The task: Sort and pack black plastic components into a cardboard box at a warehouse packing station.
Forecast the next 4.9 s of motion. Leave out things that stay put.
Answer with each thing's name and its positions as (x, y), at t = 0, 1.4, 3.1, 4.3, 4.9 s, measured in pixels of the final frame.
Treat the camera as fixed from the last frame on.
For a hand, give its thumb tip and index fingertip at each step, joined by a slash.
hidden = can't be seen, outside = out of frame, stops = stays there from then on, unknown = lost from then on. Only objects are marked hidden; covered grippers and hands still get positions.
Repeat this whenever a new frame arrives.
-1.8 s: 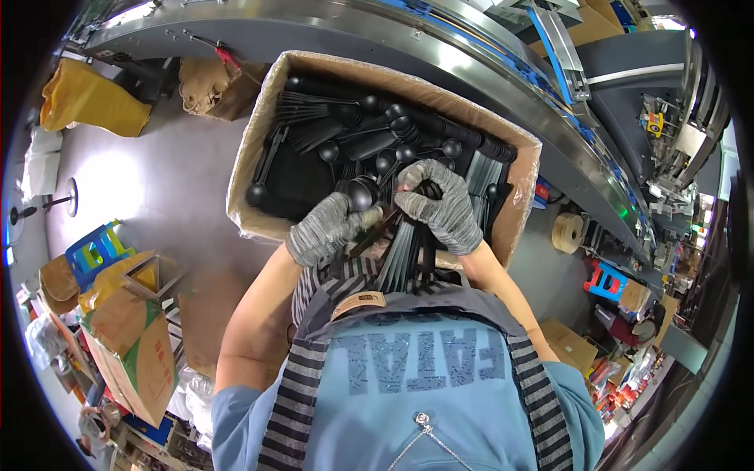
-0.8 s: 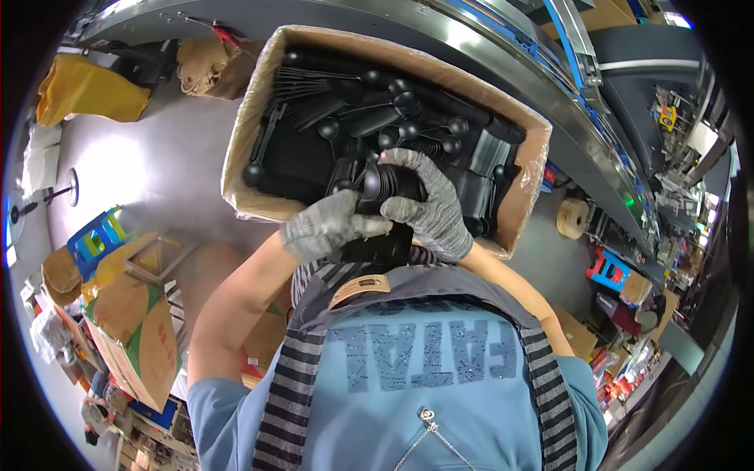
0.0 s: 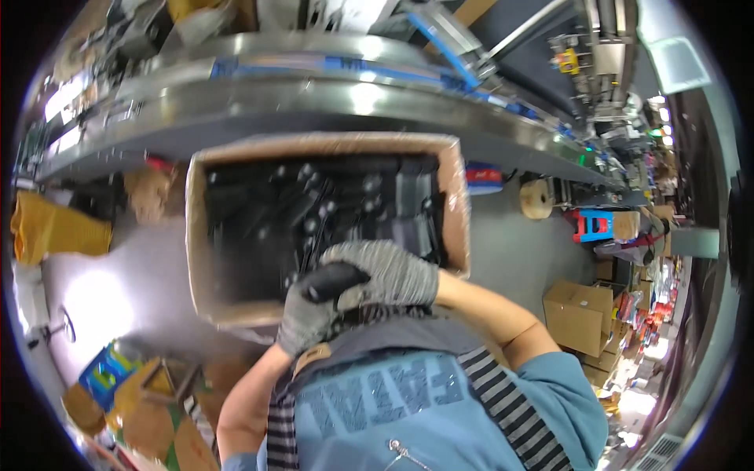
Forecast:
bunch of black plastic spoons: (333, 283) (455, 136) hidden hidden hidden
left hand: (358, 300)/(353, 273) (431, 119)/(439, 108) (244, 251)/(241, 252) (292, 260)/(285, 258) (312, 252)/(307, 243)
right hand: (341, 308)/(329, 261) (471, 129)/(461, 98) (576, 36)/(556, 28) (324, 249)/(336, 239) (326, 245)/(332, 226)

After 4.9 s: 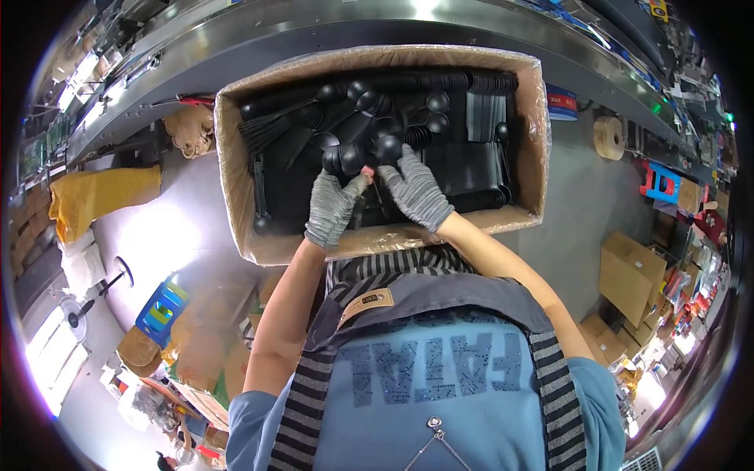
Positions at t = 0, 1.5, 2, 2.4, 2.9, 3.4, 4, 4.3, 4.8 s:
bunch of black plastic spoons: (365, 165) (340, 174) (340, 177) (328, 185) (373, 190) (392, 195) (395, 211) (389, 197) (387, 190)
left hand: (369, 178)/(363, 167) (369, 188)/(361, 164) (370, 185)/(362, 169) (368, 202)/(357, 174) (368, 205)/(359, 185) (396, 210)/(387, 188) (393, 234)/(395, 221) (387, 217)/(383, 205) (384, 213)/(384, 195)
right hand: (385, 170)/(392, 147) (361, 142)/(370, 131) (377, 111)/(383, 96) (368, 160)/(370, 143) (392, 120)/(400, 119) (368, 196)/(375, 164) (396, 216)/(384, 179) (389, 204)/(384, 163) (375, 198)/(375, 156)

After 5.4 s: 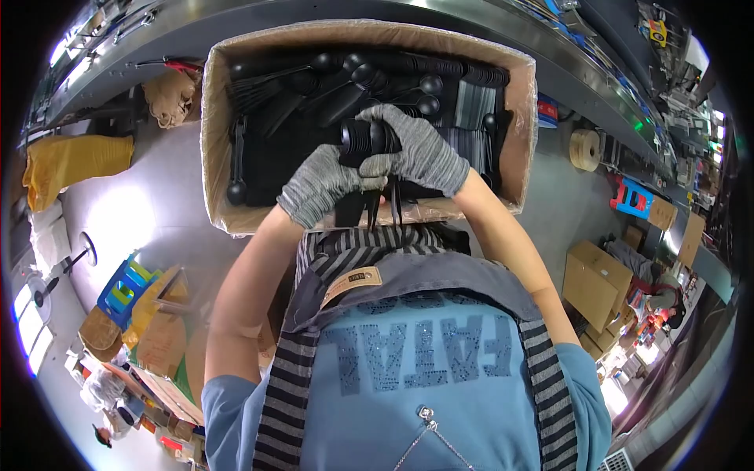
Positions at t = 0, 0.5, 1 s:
bunch of black plastic spoons: (368, 155) (370, 155) (380, 180)
left hand: (381, 186)/(378, 172) (382, 185)/(392, 171) (379, 205)/(377, 178)
right hand: (361, 174)/(364, 121) (366, 167)/(367, 121) (375, 212)/(379, 137)

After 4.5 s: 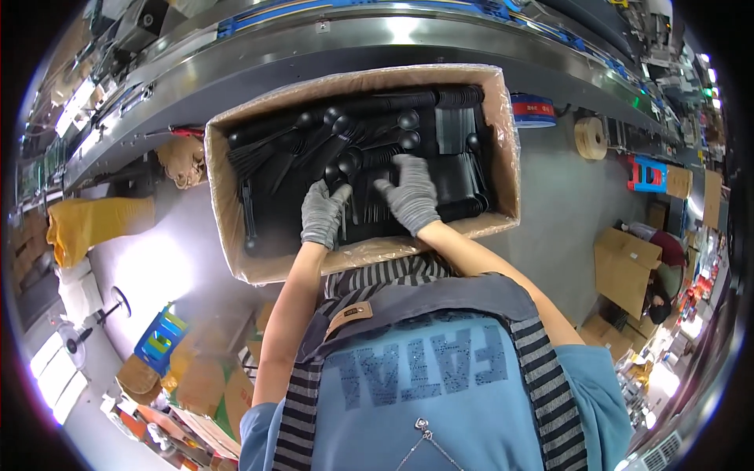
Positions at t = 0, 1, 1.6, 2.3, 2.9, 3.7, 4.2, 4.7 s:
bunch of black plastic spoons: (369, 177) (368, 183) (385, 198) (399, 208) (422, 213) (428, 224) (424, 227) (425, 229)
left hand: (346, 189)/(330, 184) (369, 197)/(371, 197) (393, 232)/(397, 202) (420, 241)/(420, 210) (413, 224)/(414, 195) (417, 271)/(419, 248) (420, 236)/(400, 225) (397, 265)/(406, 237)
right hand: (378, 183)/(394, 161) (380, 199)/(379, 191) (403, 227)/(406, 164) (406, 207)/(396, 173) (421, 228)/(402, 199) (423, 219)/(405, 193) (410, 211)/(394, 189) (410, 229)/(401, 209)

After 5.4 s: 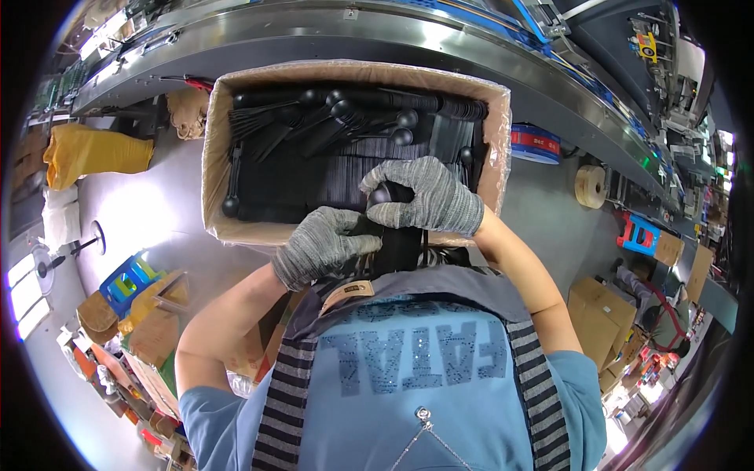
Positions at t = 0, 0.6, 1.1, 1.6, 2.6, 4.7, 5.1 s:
bunch of black plastic spoons: (396, 220) (395, 230) (383, 211) (383, 179) (366, 169) hidden hidden
left hand: (374, 252)/(374, 246) (375, 244)/(384, 237) (400, 256)/(419, 230) (407, 196)/(430, 157) (386, 178)/(397, 171) (420, 170)/(415, 160) (458, 183)/(461, 181)

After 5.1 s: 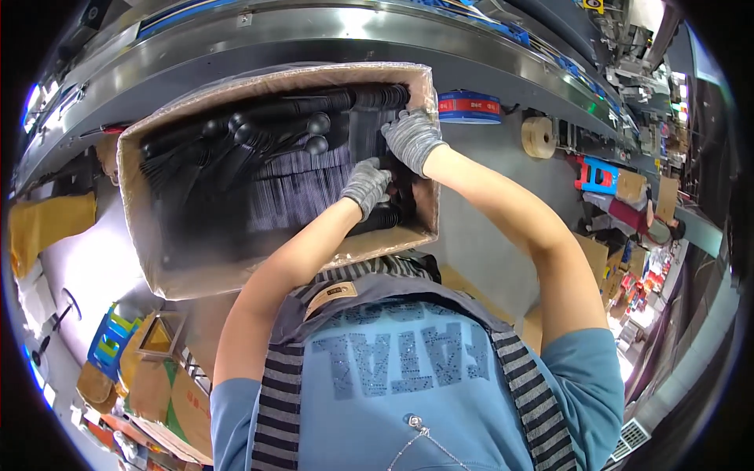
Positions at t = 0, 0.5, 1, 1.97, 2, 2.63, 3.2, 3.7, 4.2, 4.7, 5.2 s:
bunch of black plastic spoons: (395, 165) (398, 166) (398, 162) (322, 159) (322, 162) (397, 207) (343, 194) (329, 228) (351, 204) (323, 188) (331, 177)
left hand: (390, 176)/(394, 172) (403, 166)/(404, 163) (388, 166)/(390, 152) (303, 125)/(312, 124) (309, 132)/(316, 129) (297, 136)/(295, 123) (328, 215)/(338, 200) (312, 226)/(314, 203) (286, 170)/(283, 158) (282, 168)/(280, 158) (266, 163)/(240, 135)
right hand: (395, 137)/(394, 132) (389, 154)/(394, 140) (391, 157)/(389, 133) (331, 144)/(332, 134) (333, 154)/(334, 142) (416, 161)/(412, 151) (335, 186)/(343, 163) (321, 193)/(326, 187) (339, 167)/(342, 164) (310, 146)/(315, 139) (325, 138)/(326, 135)

